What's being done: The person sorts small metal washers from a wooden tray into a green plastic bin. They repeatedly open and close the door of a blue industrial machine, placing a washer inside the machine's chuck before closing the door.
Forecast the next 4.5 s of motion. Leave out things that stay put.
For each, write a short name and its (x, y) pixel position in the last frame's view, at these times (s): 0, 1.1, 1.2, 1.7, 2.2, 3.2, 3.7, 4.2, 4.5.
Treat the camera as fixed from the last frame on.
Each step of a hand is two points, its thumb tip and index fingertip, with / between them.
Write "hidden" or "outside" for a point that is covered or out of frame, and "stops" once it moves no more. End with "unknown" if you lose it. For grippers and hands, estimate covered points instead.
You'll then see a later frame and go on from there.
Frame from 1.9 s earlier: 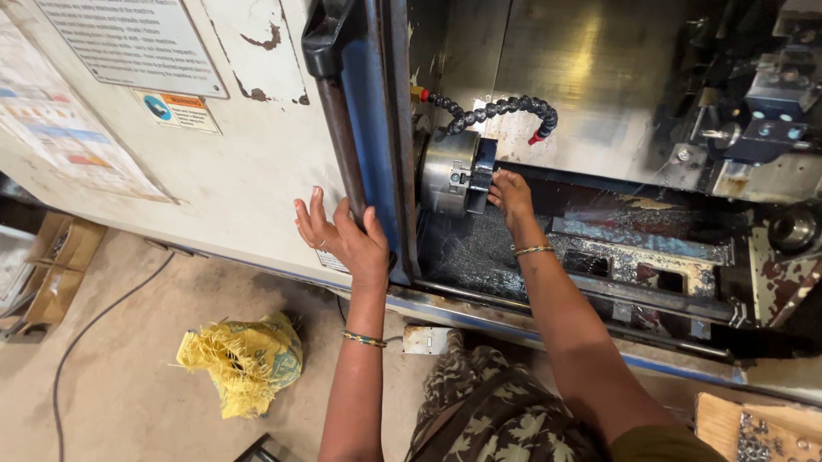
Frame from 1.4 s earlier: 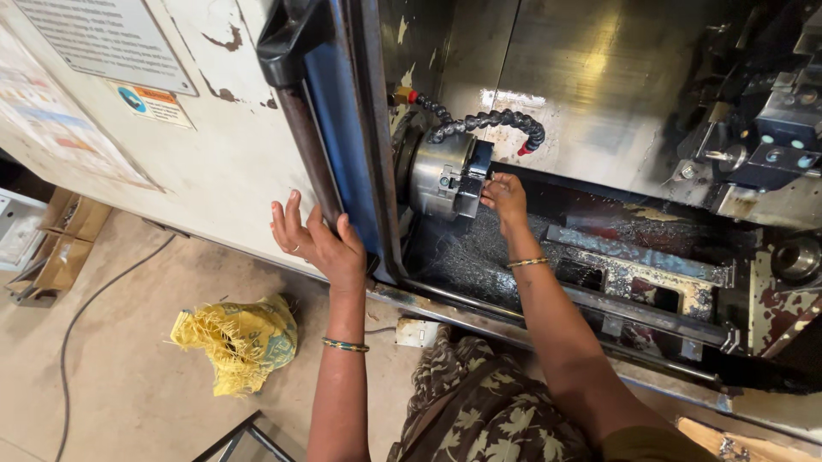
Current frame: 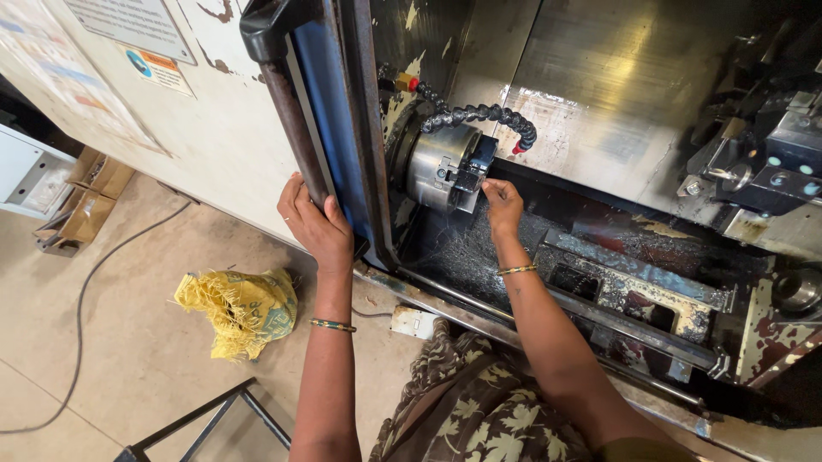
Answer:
blue sliding machine door: (324, 141) (327, 114) (328, 113) (330, 115) (326, 118) (353, 127) (452, 139) (548, 144) (595, 151)
left hand: (330, 192)/(309, 179) (326, 191)/(307, 182) (326, 191)/(308, 183) (327, 189)/(307, 180) (327, 192)/(309, 186) (373, 219)/(372, 215) (550, 288)/(548, 290) (688, 363)/(676, 345) (752, 392)/(731, 364)
right hand: (485, 183)/(486, 183) (477, 204)/(481, 182) (477, 204)/(482, 182) (475, 203)/(480, 182) (476, 204)/(482, 181) (521, 239)/(537, 214) (731, 368)/(801, 354) outside outside

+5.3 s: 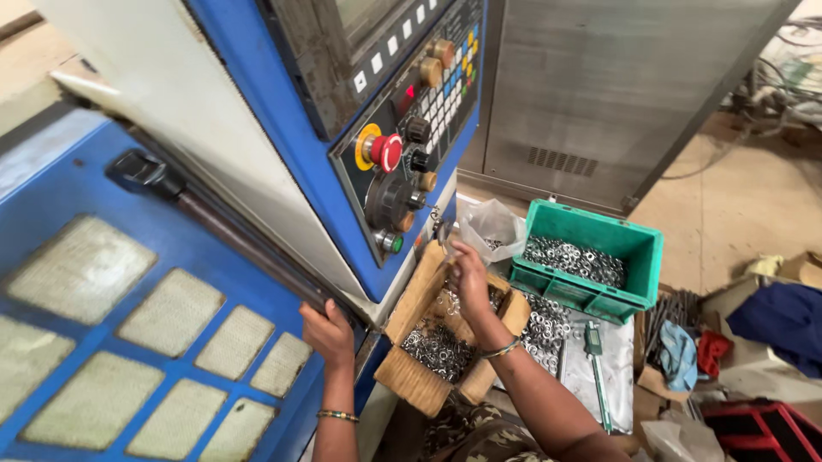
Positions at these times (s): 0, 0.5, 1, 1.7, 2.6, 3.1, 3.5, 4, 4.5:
blue sliding machine door: (148, 321) (258, 231) (413, 134) stops
left hand: (330, 299)/(311, 301) (383, 297)/(359, 283) (467, 309)/(468, 305) (458, 300)/(462, 303) (450, 297)/(461, 303) stops
right hand: (458, 257)/(453, 249) (462, 295)/(455, 293) (463, 311)/(463, 309) (459, 310)/(457, 302) (456, 308)/(462, 311) (457, 313)/(462, 305) (453, 309)/(462, 310) stops

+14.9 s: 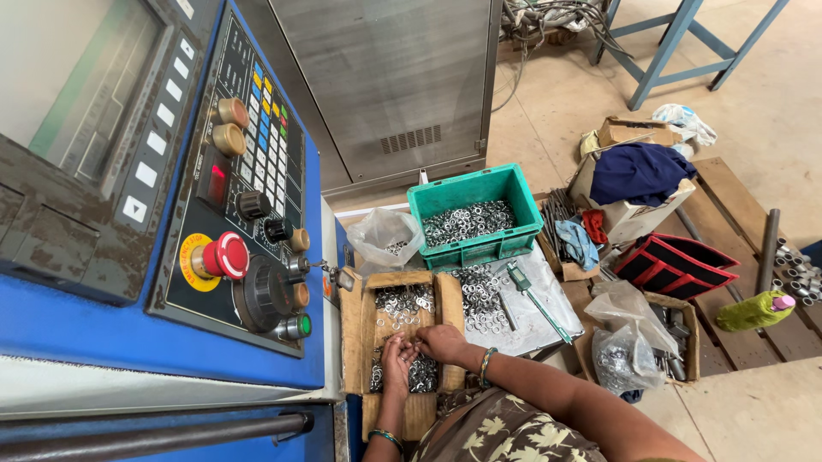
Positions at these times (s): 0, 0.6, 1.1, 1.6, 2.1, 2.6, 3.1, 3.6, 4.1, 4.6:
handful of metal washers: (414, 341) (415, 337) (432, 326) hidden hidden hidden hidden hidden hidden hidden
left hand: (397, 333)/(403, 328) (398, 330)/(405, 324) (410, 331)/(413, 326) (399, 354)/(395, 346) (409, 341)/(405, 318) (404, 334)/(408, 329) (402, 331)/(404, 329) (413, 332)/(414, 330) (415, 332)/(415, 332) (424, 353)/(420, 343)
right hand: (419, 347)/(422, 340) (420, 343)/(425, 334) (431, 334)/(431, 324) (456, 203)/(455, 184) (437, 338)/(430, 337) (448, 357)/(440, 356) stops

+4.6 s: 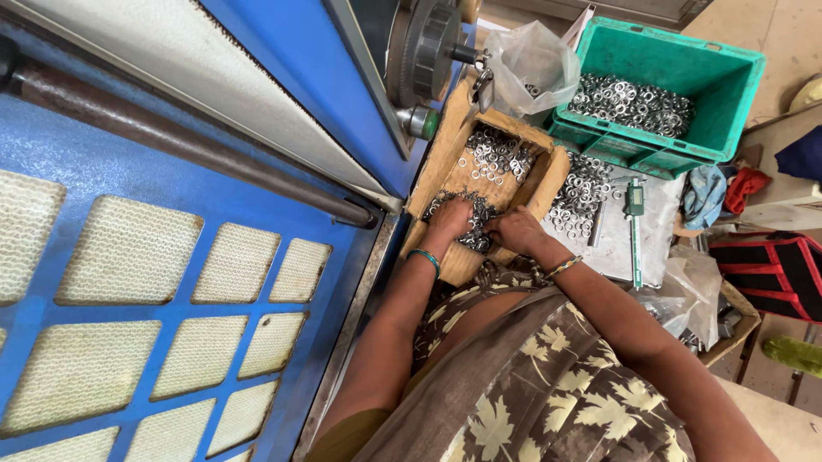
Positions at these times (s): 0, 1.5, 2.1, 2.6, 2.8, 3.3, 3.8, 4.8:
handful of metal washers: (465, 209) (457, 210) (457, 208) (457, 210) (456, 209) (457, 208) (454, 207) (444, 220)
left hand: (468, 226)/(468, 215) (457, 211)/(456, 209) (464, 213)/(457, 207) (466, 209)/(455, 209) (466, 209)/(456, 209) (470, 211)/(458, 210) (464, 206)/(461, 205) (458, 219)/(447, 217)
right hand: (491, 237)/(486, 233) (492, 232)/(487, 225) (478, 221)/(467, 214) (474, 218)/(469, 205) (475, 219)/(472, 211) (474, 218)/(474, 208) (482, 194)/(480, 191) (453, 215)/(453, 203)

